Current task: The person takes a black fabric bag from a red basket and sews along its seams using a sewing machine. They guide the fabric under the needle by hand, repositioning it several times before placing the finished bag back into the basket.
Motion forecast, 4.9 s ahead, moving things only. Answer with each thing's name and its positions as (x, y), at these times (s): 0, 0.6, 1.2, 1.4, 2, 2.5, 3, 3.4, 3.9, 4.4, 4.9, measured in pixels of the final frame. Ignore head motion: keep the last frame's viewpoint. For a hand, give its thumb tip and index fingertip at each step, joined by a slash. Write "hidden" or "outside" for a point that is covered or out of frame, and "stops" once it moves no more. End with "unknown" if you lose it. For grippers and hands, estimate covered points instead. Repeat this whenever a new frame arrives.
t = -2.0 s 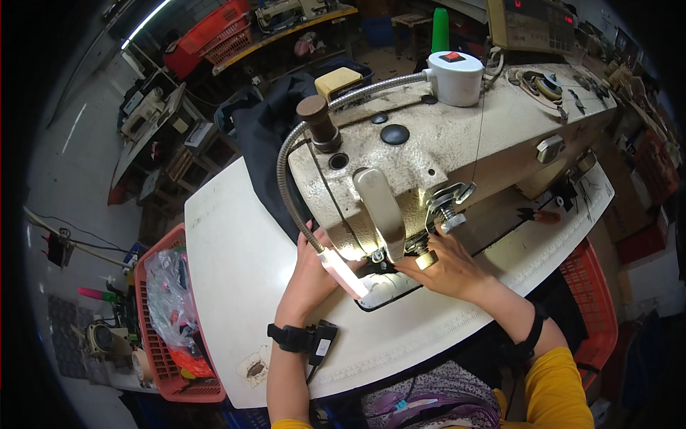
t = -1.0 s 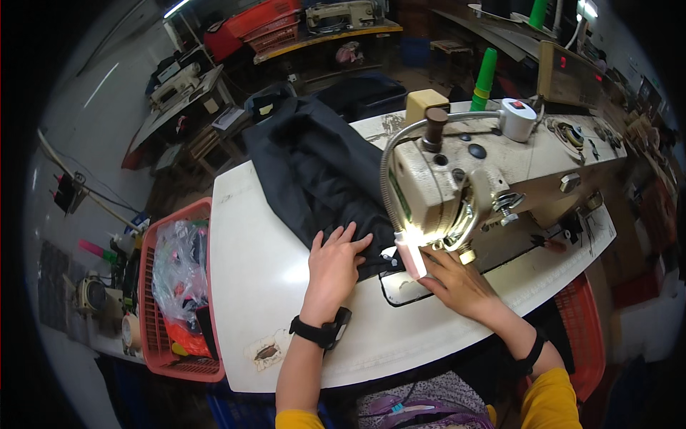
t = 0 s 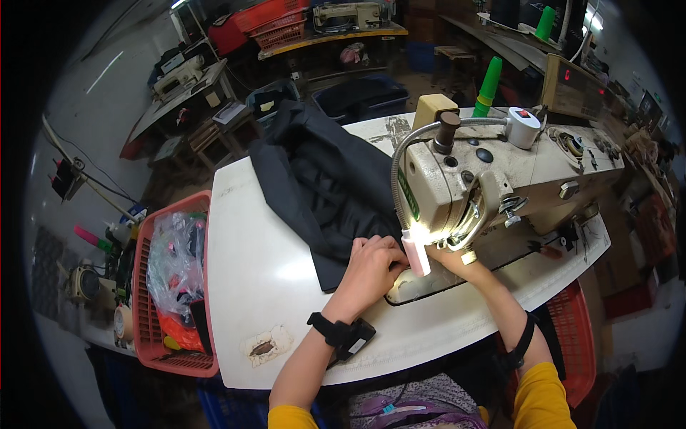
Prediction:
black fabric bag: (543, 327) (543, 327) (543, 327) (543, 327) (550, 347) (647, 316) (637, 352) (518, 385) (338, 365) (389, 357) (394, 332)
left hand: (402, 269)/(406, 265) (390, 237)/(397, 233) (345, 215)/(339, 201) (327, 251)/(320, 229) (352, 309)/(342, 278) (514, 376)/(521, 354) (507, 365)/(535, 344) (423, 382)/(448, 357) (248, 400)/(261, 358) (335, 317)/(376, 298) (334, 276)/(370, 257)
right hand: (422, 246)/(425, 228) (427, 240)/(431, 231) (564, 316)/(565, 311) (527, 345)/(544, 339) (514, 361)/(515, 359) (598, 373)/(599, 366) (617, 417)/(619, 410) outside (422, 353)/(419, 327) (434, 317)/(403, 308) (435, 279)/(404, 263)

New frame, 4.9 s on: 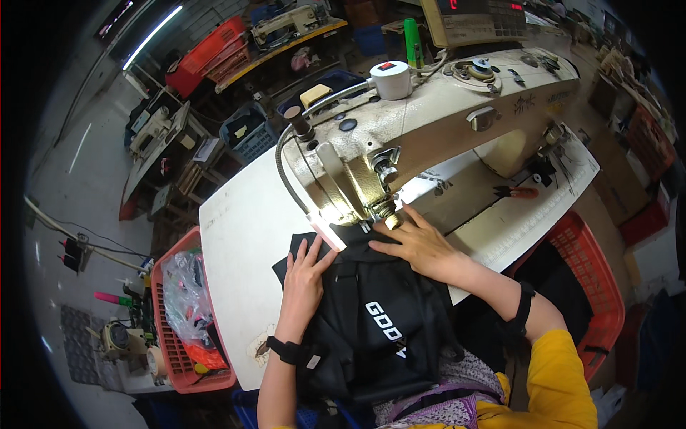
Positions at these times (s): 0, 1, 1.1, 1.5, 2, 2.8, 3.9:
black fabric bag: (370, 311) (380, 306) (374, 308) (396, 303) (395, 307) (409, 302) (411, 296)
left hand: (311, 273)/(337, 247) (315, 280)/(336, 255) (287, 249)/(301, 233) (313, 275)/(317, 254) (319, 286)/(324, 262) (401, 312)/(388, 291) (345, 299)/(365, 289)
right hand: (407, 252)/(370, 244) (393, 276)/(373, 250) (394, 277)/(374, 251) (442, 279)/(428, 253) (406, 301)/(391, 265) (395, 293)/(378, 264) (413, 286)/(389, 260)

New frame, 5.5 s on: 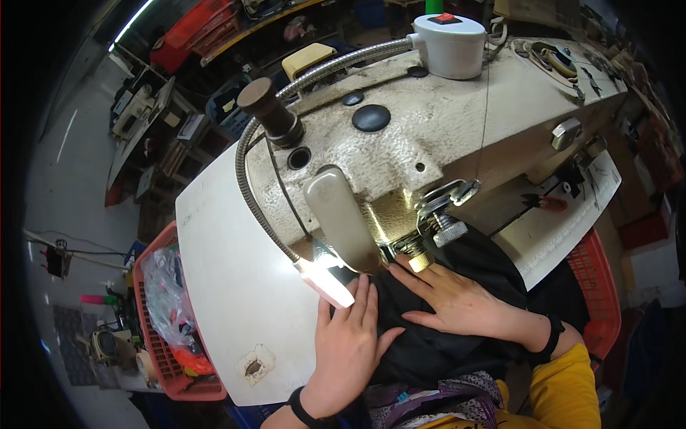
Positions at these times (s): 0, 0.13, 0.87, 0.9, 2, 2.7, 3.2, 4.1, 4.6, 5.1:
black fabric bag: (429, 327) (428, 327) (430, 320) (430, 319) (429, 314) (430, 310) (409, 303) (396, 308) (401, 297) (401, 292)
left hand: (395, 328)/(374, 287) (392, 320)/(368, 272) (400, 312)/(383, 267) (400, 312)/(383, 267) (399, 294)/(379, 251) (388, 305)/(379, 271) (362, 338)/(341, 341) (296, 319)/(280, 282) (416, 321)/(395, 284) (410, 315)/(387, 274)
right hand: (408, 319)/(394, 269) (408, 318)/(395, 267) (416, 310)/(405, 259) (416, 309)/(405, 258) (415, 299)/(405, 253) (421, 291)/(413, 250) (463, 338)/(445, 328) (412, 332)/(414, 287) (424, 339)/(419, 300) (422, 324)/(415, 283)

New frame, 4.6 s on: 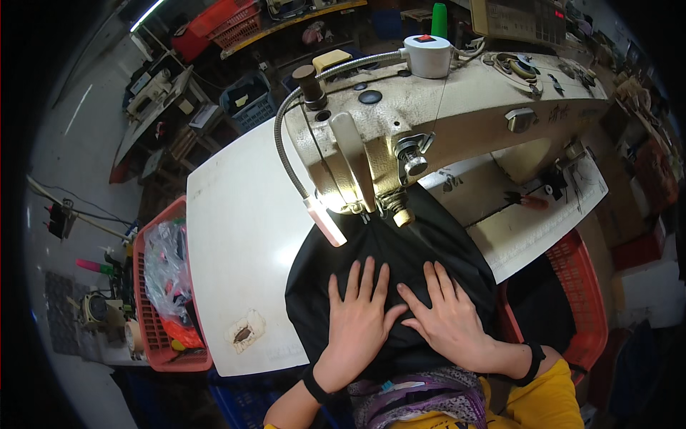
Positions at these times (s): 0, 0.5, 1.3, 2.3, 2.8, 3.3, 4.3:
black fabric bag: (388, 279) (388, 275) (390, 268) (389, 262) stops
left hand: (401, 303)/(383, 266) (395, 299)/(377, 257) (391, 320)/(397, 288) (388, 311)/(386, 272) (413, 323)/(405, 292) (402, 332)/(386, 281) (380, 336)/(414, 304)
right hand: (407, 322)/(405, 283) (407, 308)/(402, 266) (427, 313)/(411, 297) (438, 302)/(412, 282) (448, 335)/(428, 319) (451, 334)/(433, 316) (451, 326)/(441, 317)

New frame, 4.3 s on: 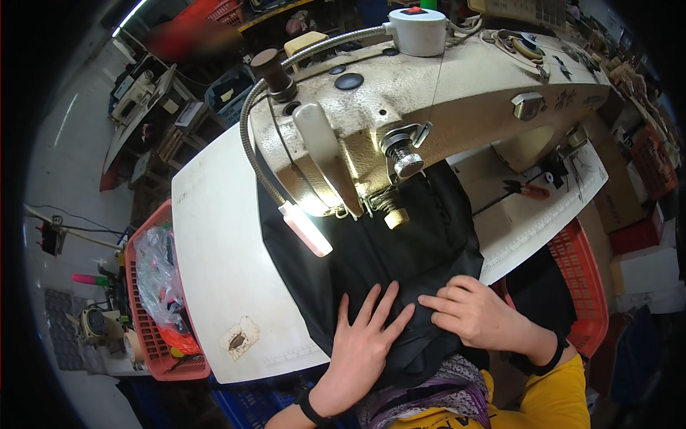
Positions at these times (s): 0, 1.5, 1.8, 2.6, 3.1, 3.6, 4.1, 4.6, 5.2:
left hand: (377, 338)/(412, 304) (363, 325)/(395, 301) (355, 305)/(384, 282) (381, 336)/(374, 310) (357, 332)/(376, 304) (364, 320)/(348, 312) (378, 316)/(370, 260) (381, 318)/(390, 278) (370, 289)/(365, 245)
right hand: (451, 325)/(440, 316) (440, 312)/(414, 298) (431, 293)/(405, 278) (425, 325)/(425, 312) (416, 331)/(425, 312) (419, 330)/(428, 310) (421, 334)/(431, 311) (422, 335)/(409, 309) (406, 308)/(403, 285)

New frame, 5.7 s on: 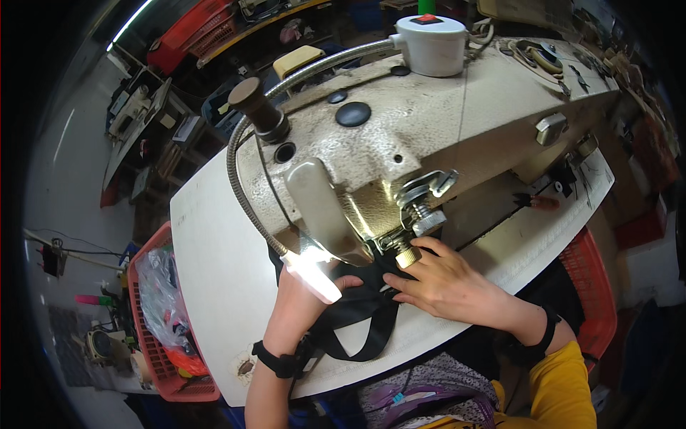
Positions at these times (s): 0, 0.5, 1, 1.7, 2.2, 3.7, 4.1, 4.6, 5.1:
black fabric bag: (359, 281) (332, 268) (285, 236) (281, 186) (290, 176) hidden hidden hidden hidden
black fabric bag: (555, 295) (555, 295) (555, 295) (555, 295) (555, 295) (555, 295) (555, 295) (562, 303) (627, 317)
left hand: (358, 285)/(340, 251) (319, 239)/(322, 216) (372, 285)/(376, 260) (333, 276)/(337, 268) (362, 279)/(369, 263) (352, 347)/(330, 311) (313, 353)/(308, 322) (305, 350)/(298, 319) (307, 344)/(303, 313)
right hand: (401, 302)/(394, 277) (387, 271)/(389, 254) (401, 265)/(394, 254) (417, 250)/(412, 246) (402, 266)/(404, 243) (534, 301)/(551, 292) (503, 327)/(523, 304) (552, 303)/(555, 298) (629, 317)/(619, 309)

